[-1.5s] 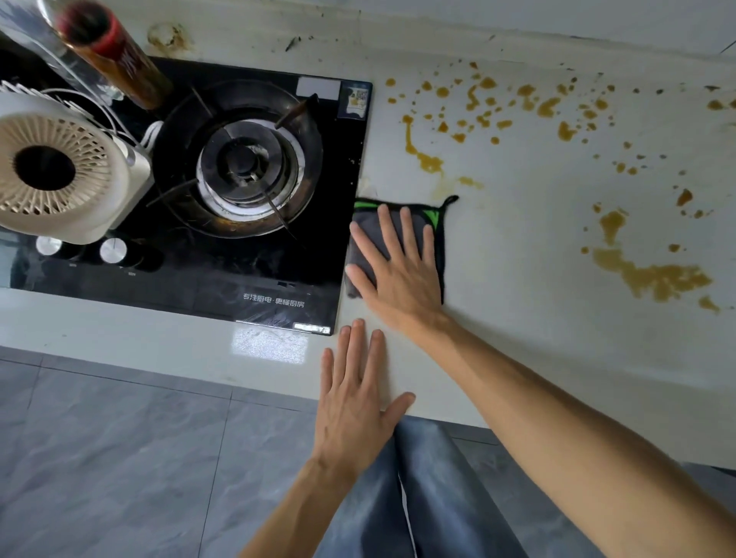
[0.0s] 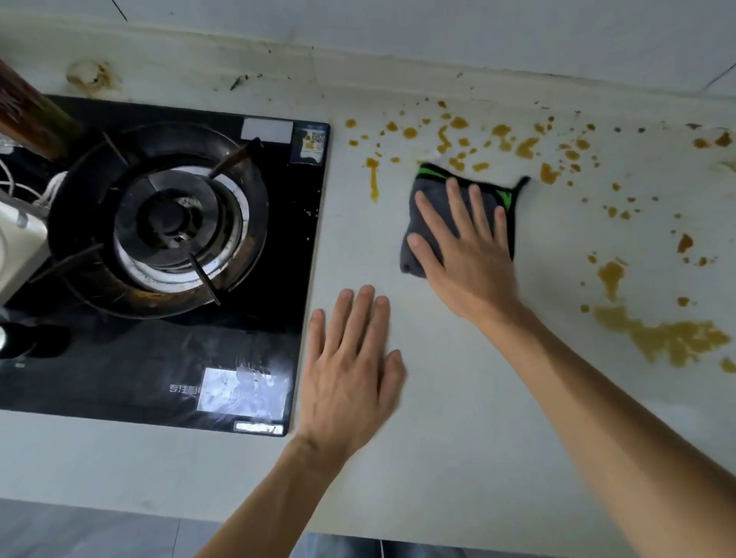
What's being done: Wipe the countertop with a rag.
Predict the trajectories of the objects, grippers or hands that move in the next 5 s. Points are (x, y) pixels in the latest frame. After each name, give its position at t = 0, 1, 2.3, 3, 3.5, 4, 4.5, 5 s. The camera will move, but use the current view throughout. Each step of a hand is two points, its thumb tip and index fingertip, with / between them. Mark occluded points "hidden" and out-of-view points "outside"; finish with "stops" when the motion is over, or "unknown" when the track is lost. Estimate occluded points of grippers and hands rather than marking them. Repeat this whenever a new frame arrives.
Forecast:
gray and green rag: (460, 224) (390, 172) (481, 142) (529, 154) (552, 169) (563, 223) (552, 204) (547, 209)
left hand: (386, 353)/(374, 300) (387, 357)/(375, 303) (390, 355)/(377, 300) (387, 356)/(379, 301) (385, 356)/(376, 303) (442, 312)/(432, 266) (468, 295)/(460, 253) (468, 296)/(462, 252)
right hand: (420, 239)/(428, 197) (346, 183)/(348, 144) (445, 142)/(454, 110) (490, 145)/(514, 115) (514, 166)/(531, 132) (525, 228)/(535, 189) (513, 210)/(531, 163) (534, 164)/(553, 166)

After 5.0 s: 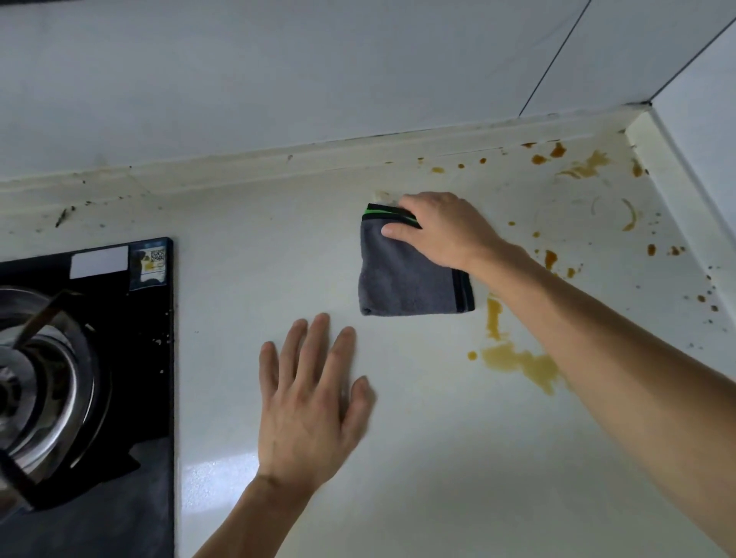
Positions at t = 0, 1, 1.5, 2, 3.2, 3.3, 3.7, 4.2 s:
gray and green rag: (414, 262) (376, 222) (437, 203) (486, 202) (494, 382) (539, 396) (487, 400) (545, 374)
right hand: (385, 225)/(408, 219) (339, 244)/(342, 193) (385, 209)/(414, 168) (435, 198)/(458, 163) (450, 395)/(455, 341) (489, 409)/(493, 355) (443, 418)/(450, 362) (498, 386)/(510, 335)

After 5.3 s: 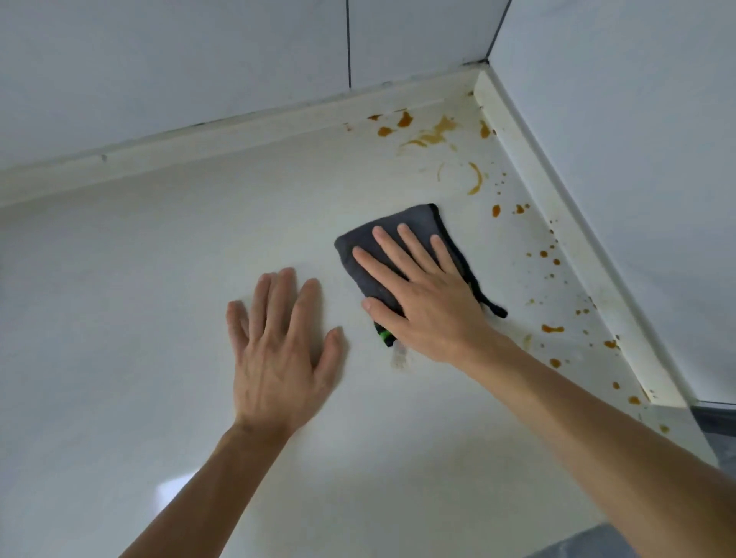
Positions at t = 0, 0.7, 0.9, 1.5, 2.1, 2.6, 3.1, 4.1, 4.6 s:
gray and green rag: (408, 270) (413, 173) (351, 171) (391, 171) (440, 149) (470, 181) (464, 149) (484, 207) (449, 281)
right hand: (370, 299)/(364, 248) (373, 181)/(377, 139) (314, 192)/(312, 150) (361, 191)/(352, 151) (400, 157)/(415, 118) (426, 185)/(445, 144) (420, 159)/(434, 118) (434, 209)/(457, 169) (476, 252)/(508, 211)

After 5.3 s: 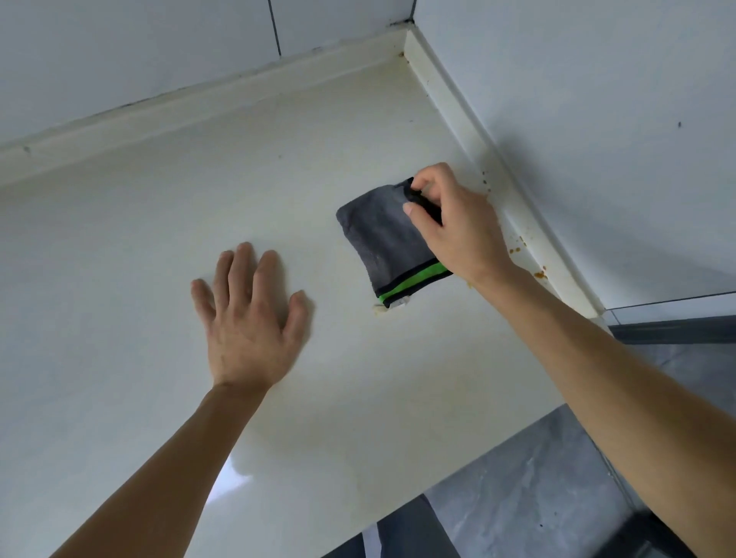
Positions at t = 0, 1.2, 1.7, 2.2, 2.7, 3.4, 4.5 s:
gray and green rag: (399, 239) (420, 221) (372, 235) (445, 196) (471, 239) (471, 253) (496, 335)
left hand: (291, 296)/(263, 264) (294, 296)/(266, 263) (294, 296)/(266, 263) (294, 297)/(267, 265) (294, 298)/(268, 262) (296, 296)/(268, 261) (420, 368)/(410, 316)
right hand: (411, 207)/(421, 191) (484, 131)/(500, 174) (342, 206)/(354, 222) (413, 197)/(430, 162) (434, 235)/(461, 195) (432, 245)/(458, 207) (459, 325)/(486, 285)

